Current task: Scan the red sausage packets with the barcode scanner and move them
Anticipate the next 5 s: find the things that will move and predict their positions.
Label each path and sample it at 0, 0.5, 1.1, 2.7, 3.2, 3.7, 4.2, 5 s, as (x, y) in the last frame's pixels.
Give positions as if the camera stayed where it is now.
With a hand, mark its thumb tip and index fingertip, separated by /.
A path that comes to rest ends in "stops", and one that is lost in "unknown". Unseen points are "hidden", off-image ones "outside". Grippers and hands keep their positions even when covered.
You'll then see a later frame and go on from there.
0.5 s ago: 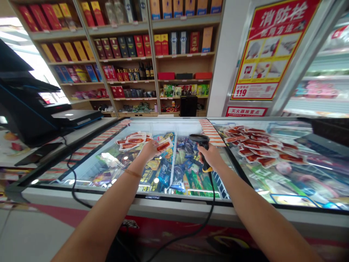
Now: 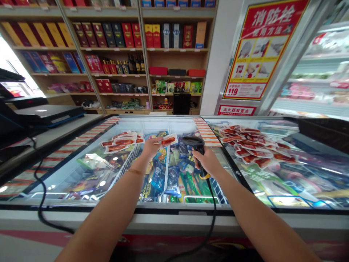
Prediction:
black and yellow barcode scanner: (196, 148) (186, 155) (186, 155) (265, 138) (197, 141) (198, 148) (198, 149) (194, 150)
red sausage packet: hidden hidden hidden hidden hidden hidden (153, 141) (163, 140)
left hand: (163, 145)/(163, 139) (160, 141)/(160, 133) (160, 142)/(160, 134) (210, 133)/(209, 126) (145, 132)/(138, 128) unknown
right hand: (192, 152)/(193, 150) (183, 162)/(184, 161) (183, 163)/(185, 161) (256, 139)/(259, 142) (191, 142)/(195, 143) (193, 148)/(196, 149) (192, 149)/(196, 151) (189, 152)/(192, 152)

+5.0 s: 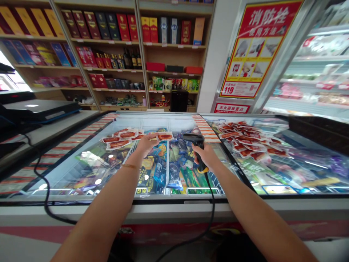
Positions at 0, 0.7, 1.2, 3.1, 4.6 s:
black and yellow barcode scanner: (196, 145) (187, 149) (188, 149) (243, 135) (193, 144)
left hand: (160, 142)/(158, 135) (159, 137)/(158, 128) (159, 137)/(158, 128) (193, 133)/(192, 126) (157, 141)/(154, 137)
right hand: (191, 147)/(194, 147) (185, 154)/(187, 154) (185, 155)/(186, 155) (236, 135)/(238, 138) (188, 145)/(191, 146)

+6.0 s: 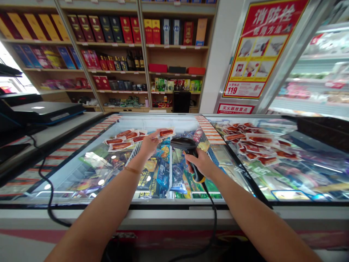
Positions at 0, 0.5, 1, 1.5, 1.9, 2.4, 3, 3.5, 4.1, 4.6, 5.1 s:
black and yellow barcode scanner: (188, 151) (190, 151) (231, 140) (310, 145) (288, 140) (213, 135) (199, 143) (198, 145) (195, 147) (193, 149) (193, 149)
red sausage packet: (166, 132) (166, 133) (186, 131) hidden hidden hidden hidden hidden hidden hidden hidden
red sausage packet: hidden hidden hidden hidden hidden hidden (162, 141) (162, 142) (163, 141) (167, 146) (164, 138)
left hand: (163, 140)/(162, 130) (162, 140)/(162, 131) (184, 137)/(181, 128) unknown
right hand: (185, 155)/(187, 155) (186, 155)/(187, 155) (224, 142)/(228, 143) (298, 143)/(302, 146) (277, 140)/(281, 143) (208, 135)/(211, 137) (195, 143)/(196, 143) (193, 146)/(195, 145) (191, 149)/(193, 148) (189, 151)/(191, 150) (188, 152)/(190, 151)

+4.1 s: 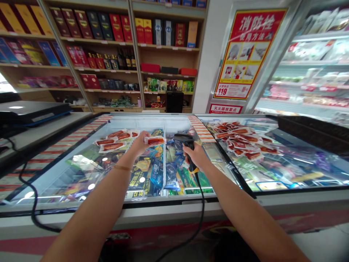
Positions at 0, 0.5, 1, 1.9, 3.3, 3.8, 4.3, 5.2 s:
black and yellow barcode scanner: (187, 146) (185, 147) (184, 148) (177, 152) (207, 137) (278, 133) (251, 133) (192, 141)
red sausage packet: (156, 141) (160, 145) (157, 138) (154, 134) (175, 134) hidden hidden hidden
left hand: (151, 146)/(150, 137) (154, 147)/(155, 144) (149, 136)/(147, 137) (148, 135)/(146, 135) (170, 132)/(168, 132) unknown
right hand: (183, 147)/(185, 147) (181, 150)/(183, 149) (180, 150)/(182, 149) (174, 157)/(176, 157) (203, 139)/(205, 140) (270, 131)/(272, 134) (243, 132)/(246, 135) (186, 141)/(189, 143)

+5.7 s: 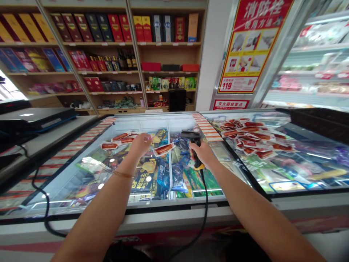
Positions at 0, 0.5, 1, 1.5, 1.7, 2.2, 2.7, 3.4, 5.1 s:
black and yellow barcode scanner: (194, 143) (190, 144) (181, 152) (181, 152) (182, 151) (234, 133) (288, 124) (237, 129) (193, 143)
red sausage packet: (163, 149) (166, 145) (164, 138) (163, 137) (165, 139) (191, 132) (245, 116) hidden hidden
left hand: (155, 141)/(153, 140) (159, 146)/(157, 147) (158, 139)/(155, 141) (158, 139)/(155, 141) (160, 140)/(157, 142) (185, 131)/(182, 131) (240, 113)/(240, 115) (189, 130)/(187, 126) unknown
right hand: (189, 144)/(191, 144) (185, 148)/(188, 147) (178, 157)/(181, 157) (178, 159)/(181, 158) (180, 156)/(182, 156) (227, 134)/(230, 136) (278, 125)/(281, 128) (231, 130)/(234, 132) (188, 145)/(190, 144)

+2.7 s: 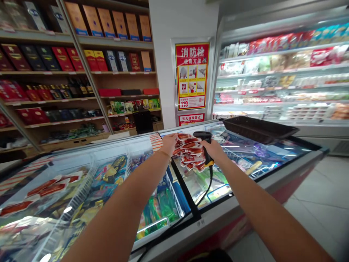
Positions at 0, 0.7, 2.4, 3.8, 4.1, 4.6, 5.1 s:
black and yellow barcode scanner: (205, 142) (171, 152) (131, 176) (113, 191) (111, 192) (123, 181) (187, 152)
red sausage packet: hidden hidden hidden (97, 173) (97, 172) (101, 174) (157, 150)
left hand: (178, 134)/(178, 136) (134, 160)/(133, 156) unknown
right hand: (200, 143)/(202, 145) (166, 154)/(169, 156) (125, 181)/(129, 178) (108, 201)/(113, 197) (107, 202)/(112, 200) (118, 187)/(122, 186) (181, 153)/(185, 155)

